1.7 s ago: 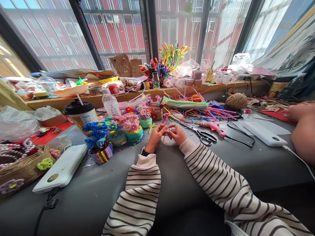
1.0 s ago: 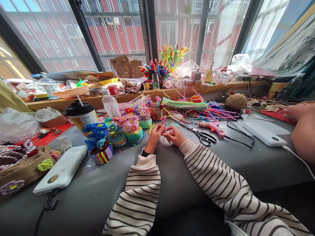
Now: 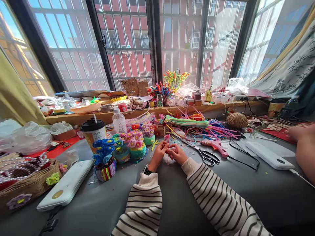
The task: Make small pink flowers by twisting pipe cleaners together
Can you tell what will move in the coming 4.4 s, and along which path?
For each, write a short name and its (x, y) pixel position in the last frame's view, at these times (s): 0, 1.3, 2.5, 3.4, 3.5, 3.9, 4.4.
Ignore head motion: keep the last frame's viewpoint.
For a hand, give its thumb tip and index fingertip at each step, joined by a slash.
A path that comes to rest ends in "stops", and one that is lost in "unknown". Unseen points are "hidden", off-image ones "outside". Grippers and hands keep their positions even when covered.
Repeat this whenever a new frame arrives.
pink pipe cleaner flower on a thin stem: (167, 142) (168, 141) (166, 140) (166, 139) (165, 139) (160, 137) (163, 137)
left hand: (169, 144)/(168, 147) (169, 145)/(168, 147) (169, 145)/(168, 147) (168, 142)/(167, 145) (168, 142)/(167, 145) (162, 140)/(162, 141) (164, 140)/(163, 142)

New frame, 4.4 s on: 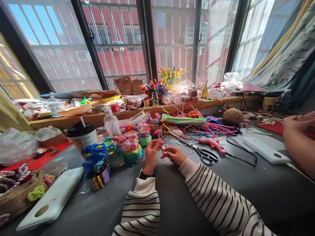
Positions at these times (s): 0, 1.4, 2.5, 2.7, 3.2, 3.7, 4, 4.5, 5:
right hand: (163, 152)/(164, 153) (159, 159)/(163, 162) (159, 163)/(164, 163) stops

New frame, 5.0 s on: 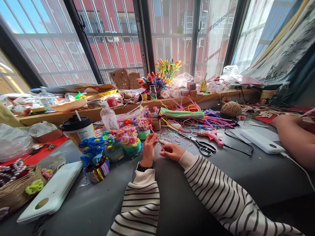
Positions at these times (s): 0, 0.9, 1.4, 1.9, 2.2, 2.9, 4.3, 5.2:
pink pipe cleaner flower on a thin stem: (154, 134) (155, 138) (157, 138) (156, 137) (157, 133) (166, 130) (164, 131) (166, 132)
left hand: (157, 136)/(155, 136) (155, 135)/(154, 135) (156, 135)/(156, 134) (156, 135)/(155, 136) (159, 136)/(159, 138) (167, 141)/(167, 140) (165, 139)/(165, 140) (164, 138)/(164, 142)
right hand: (159, 154)/(163, 156) (162, 146)/(165, 148) (163, 145)/(165, 149) (164, 144)/(165, 146) (163, 146)/(165, 148) (169, 137)/(169, 139) (168, 137)/(169, 140) (163, 144)/(163, 146)

